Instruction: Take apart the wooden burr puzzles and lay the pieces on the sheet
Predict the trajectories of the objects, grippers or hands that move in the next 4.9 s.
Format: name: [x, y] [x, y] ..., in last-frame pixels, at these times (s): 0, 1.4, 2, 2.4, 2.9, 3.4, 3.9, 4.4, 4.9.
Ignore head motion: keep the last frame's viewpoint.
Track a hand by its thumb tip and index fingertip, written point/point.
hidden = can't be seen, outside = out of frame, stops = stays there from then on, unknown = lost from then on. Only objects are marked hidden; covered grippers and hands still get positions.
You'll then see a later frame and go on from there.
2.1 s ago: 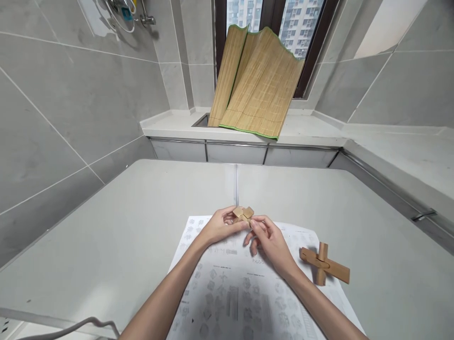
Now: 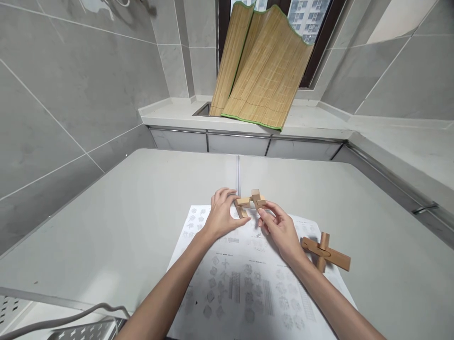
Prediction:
small light wooden burr puzzle: [251, 201] [252, 203] [251, 202] [252, 203] [250, 205] [245, 215] [247, 216] [246, 221] [227, 216]
left hand: [248, 219]/[243, 201] [249, 210]/[249, 205] [248, 208]/[248, 209] [248, 208]/[249, 209] [244, 212]/[237, 218] [246, 221]/[239, 222] [249, 228]/[256, 214] [250, 227]/[253, 217] [228, 212]/[235, 210]
right hand: [259, 209]/[258, 205] [258, 210]/[258, 208] [258, 211]/[256, 208] [262, 213]/[258, 203] [263, 208]/[263, 204] [260, 214]/[266, 218] [252, 223]/[257, 225] [248, 225]/[247, 222] [253, 221]/[250, 222]

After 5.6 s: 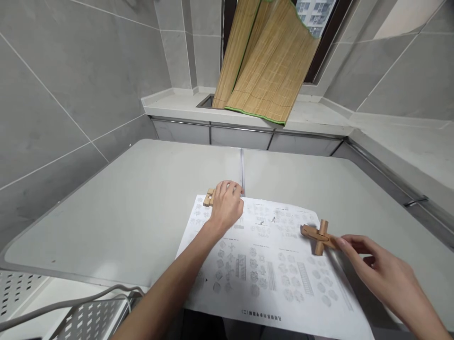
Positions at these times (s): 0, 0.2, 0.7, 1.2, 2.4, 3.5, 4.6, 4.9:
brown slotted wooden slat with logo: [321, 237] [311, 230] [264, 212] [264, 213] [264, 214] [272, 215] [282, 201] [277, 208]
brown notched wooden slat: hidden hidden [267, 204] [261, 207] [262, 209] [267, 213] [276, 201] [270, 207]
brown wooden cylinder peg: [321, 237] [312, 230] [263, 201] [264, 204] [266, 207] [272, 210] [248, 196] hidden
left hand: [235, 198]/[244, 197] [245, 200]/[252, 201] [274, 224]/[264, 193] [277, 227]/[268, 200] [277, 230]/[267, 201] [282, 241]/[276, 196] [251, 198]/[252, 198] [256, 212]/[264, 198]
right hand: [337, 241]/[340, 244] [325, 231]/[323, 236] [273, 204]/[270, 207] [272, 206]/[270, 209] [274, 209]/[270, 208] [277, 205]/[280, 224] [289, 193]/[283, 209] [285, 198]/[280, 206]

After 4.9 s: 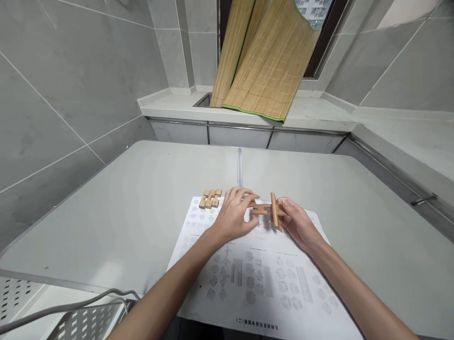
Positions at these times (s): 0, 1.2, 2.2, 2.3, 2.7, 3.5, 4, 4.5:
brown slotted wooden slat with logo: [275, 211] [285, 215] [280, 217] [280, 217] [275, 222] [265, 223] [251, 225] [234, 224]
brown notched wooden slat: [267, 210] [271, 213] [261, 212] [261, 212] [259, 211] [252, 207] hidden hidden
left hand: [253, 215]/[261, 200] [270, 218]/[268, 211] [257, 213]/[255, 213] [257, 213]/[255, 213] [254, 211]/[254, 207] [246, 207]/[248, 201] [253, 218]/[257, 206] [241, 214]/[248, 206]
right hand: [282, 201]/[277, 209] [284, 204]/[277, 206] [275, 202]/[277, 205] [276, 201]/[277, 207] [276, 207]/[278, 205] [267, 212]/[266, 211] [265, 216]/[258, 213] [267, 216]/[261, 214]

